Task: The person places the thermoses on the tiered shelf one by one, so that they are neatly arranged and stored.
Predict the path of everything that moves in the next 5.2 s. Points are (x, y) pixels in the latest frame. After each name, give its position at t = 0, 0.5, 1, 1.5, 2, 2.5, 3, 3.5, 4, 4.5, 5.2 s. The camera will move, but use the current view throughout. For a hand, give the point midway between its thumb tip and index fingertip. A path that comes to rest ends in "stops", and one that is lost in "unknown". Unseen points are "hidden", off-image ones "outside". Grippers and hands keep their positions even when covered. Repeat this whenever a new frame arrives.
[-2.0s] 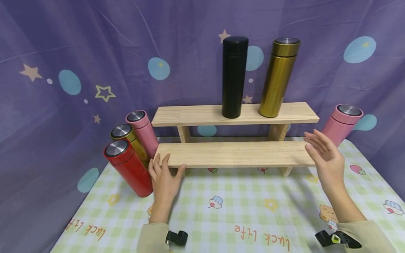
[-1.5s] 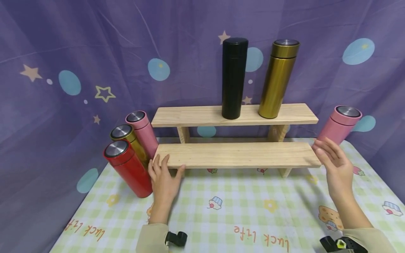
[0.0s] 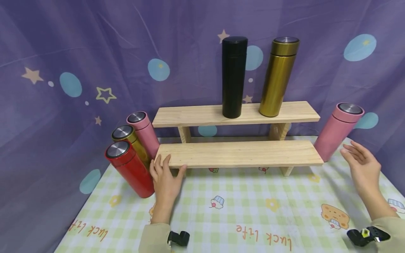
pink thermos: (337, 131) (337, 131) (337, 131) (338, 131) (337, 131) (338, 131) (346, 130) (352, 128) (354, 124) (354, 122) (337, 122)
right hand: (340, 145) (340, 143) (335, 138) (331, 133) (328, 133) (331, 132) (338, 133) (343, 130) (344, 128) (343, 126) (326, 126)

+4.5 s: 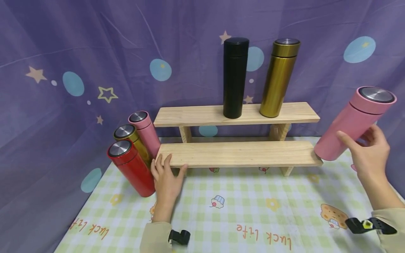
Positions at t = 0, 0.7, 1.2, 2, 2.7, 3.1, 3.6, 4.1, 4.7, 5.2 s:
pink thermos: (354, 123) (336, 123) (316, 124) (289, 124) (269, 124) (258, 125) (246, 123) (232, 120) (217, 114) (205, 108)
right hand: (343, 127) (325, 127) (307, 128) (281, 128) (262, 127) (252, 128) (241, 124) (227, 121) (213, 115) (201, 109)

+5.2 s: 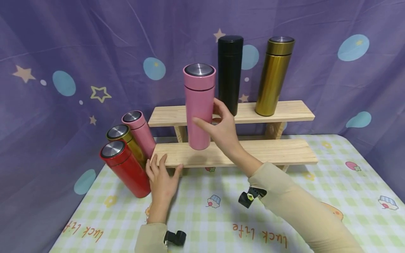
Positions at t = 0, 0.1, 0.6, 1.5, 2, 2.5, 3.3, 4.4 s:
pink thermos: (199, 107) (198, 104) (192, 92) (188, 84) (187, 80) stops
right hand: (196, 108) (194, 106) (188, 94) (185, 83) (184, 80) (185, 79) (184, 79) (192, 88)

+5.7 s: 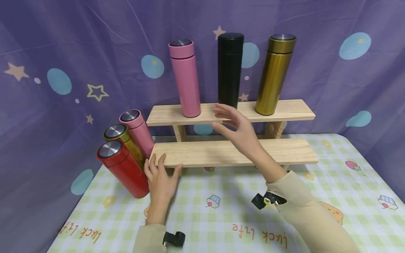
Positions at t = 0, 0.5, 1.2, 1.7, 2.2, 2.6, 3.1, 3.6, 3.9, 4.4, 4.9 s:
right hand: (210, 115) (227, 125) (251, 133) (268, 135) (285, 134) (297, 138) (306, 141) (306, 145) (304, 147) stops

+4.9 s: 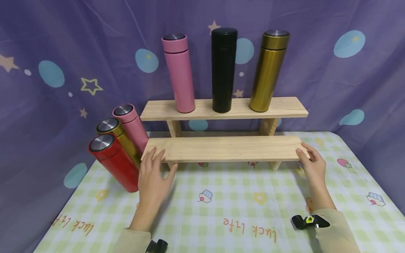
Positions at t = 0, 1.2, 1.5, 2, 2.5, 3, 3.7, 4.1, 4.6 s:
red thermos: (117, 163) (117, 163) (117, 163) (117, 163) (119, 162) (118, 163) (116, 164) (119, 162) (136, 161)
left hand: (166, 158) (112, 181) (108, 177) (109, 169) (112, 163) (112, 162) (112, 163) (115, 162) (131, 160)

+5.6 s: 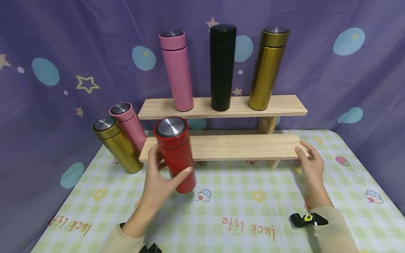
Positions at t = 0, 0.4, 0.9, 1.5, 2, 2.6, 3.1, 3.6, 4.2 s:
red thermos: (177, 155) (191, 153) (209, 150) (233, 141) (251, 134) (264, 124) (271, 120) (272, 117) (269, 117)
left hand: (173, 154) (187, 152) (205, 150) (229, 141) (244, 132) (258, 122) (266, 119) (267, 116) (264, 113)

